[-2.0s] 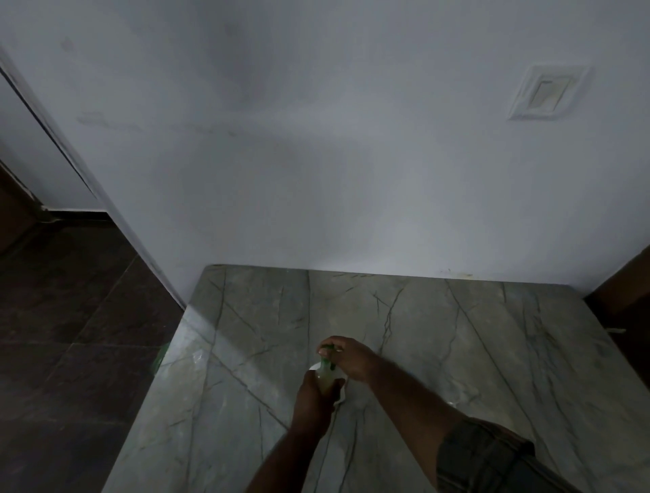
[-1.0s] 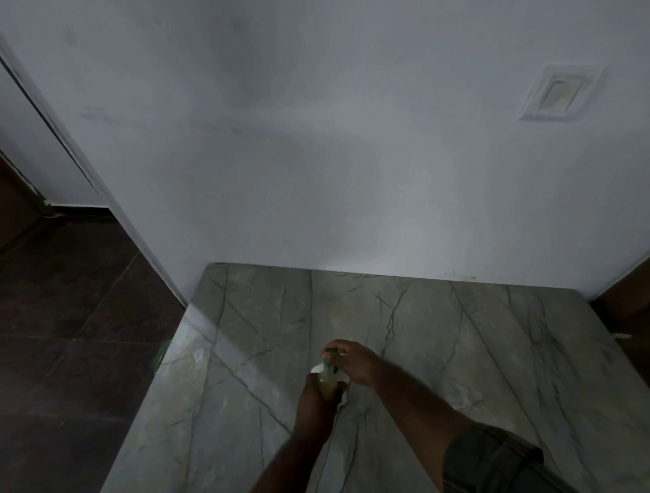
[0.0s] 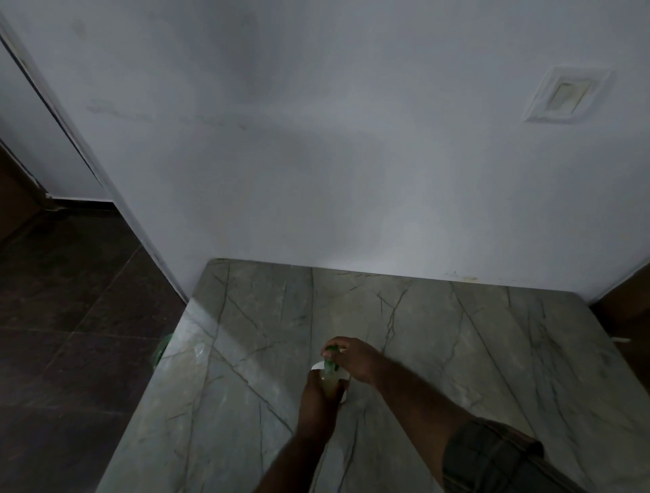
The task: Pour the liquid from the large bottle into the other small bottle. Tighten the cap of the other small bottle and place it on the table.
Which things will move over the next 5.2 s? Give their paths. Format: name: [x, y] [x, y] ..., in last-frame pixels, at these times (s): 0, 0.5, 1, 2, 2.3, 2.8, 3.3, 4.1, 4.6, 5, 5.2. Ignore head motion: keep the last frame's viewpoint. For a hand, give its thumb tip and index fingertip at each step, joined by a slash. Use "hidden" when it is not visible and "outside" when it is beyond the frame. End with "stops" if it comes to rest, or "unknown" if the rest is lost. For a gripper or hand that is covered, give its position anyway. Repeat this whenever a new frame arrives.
small clear bottle: [330, 382] [329, 383] [328, 382] [329, 385] [327, 382] [328, 388] [327, 392] [327, 402] [331, 406] [342, 411] [370, 394]
white spray cap with tube: [453, 410] [453, 410] [453, 410] [453, 410] [453, 410] [453, 410] [453, 410] [453, 410] [453, 409] [488, 403] [517, 387]
left hand: [334, 378]/[334, 371] [340, 381]/[335, 371] [342, 383]/[334, 370] [343, 387]/[333, 372] [339, 384]/[332, 372] [343, 390]/[333, 379] [342, 380]/[339, 383] [339, 401]/[344, 401] [355, 404]/[343, 401] [366, 416]/[351, 395] [398, 401]/[374, 380]
right hand: [325, 352]/[323, 353] [325, 353]/[323, 354] [324, 353]/[323, 354] [323, 354]/[323, 356] [323, 353]/[322, 357] [346, 339]/[343, 331] [379, 454]/[376, 444] [452, 427]/[472, 409] [450, 414]/[455, 410] [483, 405]/[485, 374] [511, 391]/[492, 378]

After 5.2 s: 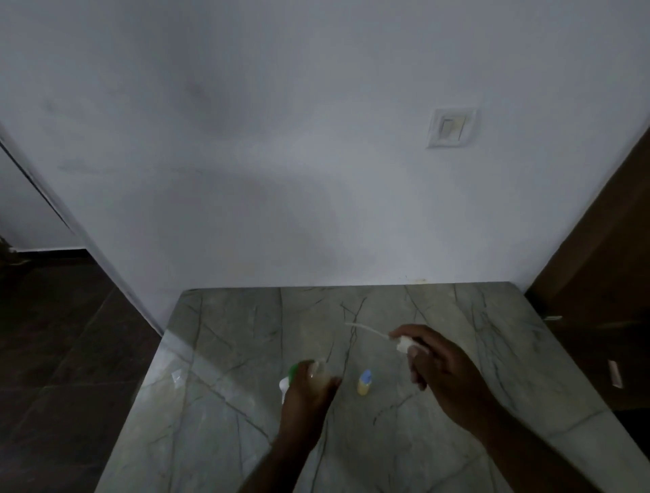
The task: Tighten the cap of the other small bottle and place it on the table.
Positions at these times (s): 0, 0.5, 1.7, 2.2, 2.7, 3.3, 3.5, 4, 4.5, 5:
small clear bottle: [319, 379] [333, 324] [347, 341] [351, 330] [361, 321] [358, 318] [359, 310] [364, 309] [370, 293] [362, 303]
white spray cap with tube: [408, 347] [406, 277] [354, 308] [361, 293] [368, 286] [366, 286] [370, 272] [379, 273] [376, 254] [370, 276]
left hand: [341, 381]/[322, 368] [360, 324]/[341, 318] [382, 341]/[360, 319] [385, 329]/[363, 311] [395, 314]/[378, 293] [395, 309]/[373, 294] [402, 306]/[376, 291] [412, 314]/[392, 296] [403, 285]/[383, 272] [396, 313]/[339, 261]
right hand: [405, 350]/[391, 343] [384, 287]/[385, 288] [349, 326]/[342, 318] [357, 310]/[346, 305] [343, 297]/[347, 283] [362, 297]/[354, 295] [359, 303]/[326, 256] [349, 304]/[367, 280] [346, 255]/[382, 259] [362, 317]/[355, 282]

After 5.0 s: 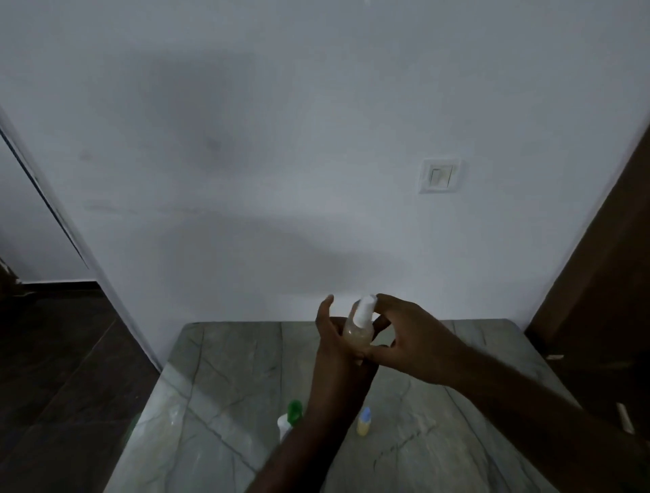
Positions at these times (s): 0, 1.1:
small clear bottle: [357, 334] [391, 414]
white spray cap with tube: [365, 310] [397, 403]
left hand: [389, 345]/[337, 296] [325, 478]/[319, 471]
right hand: [356, 347]/[351, 315] [388, 419]/[393, 403]

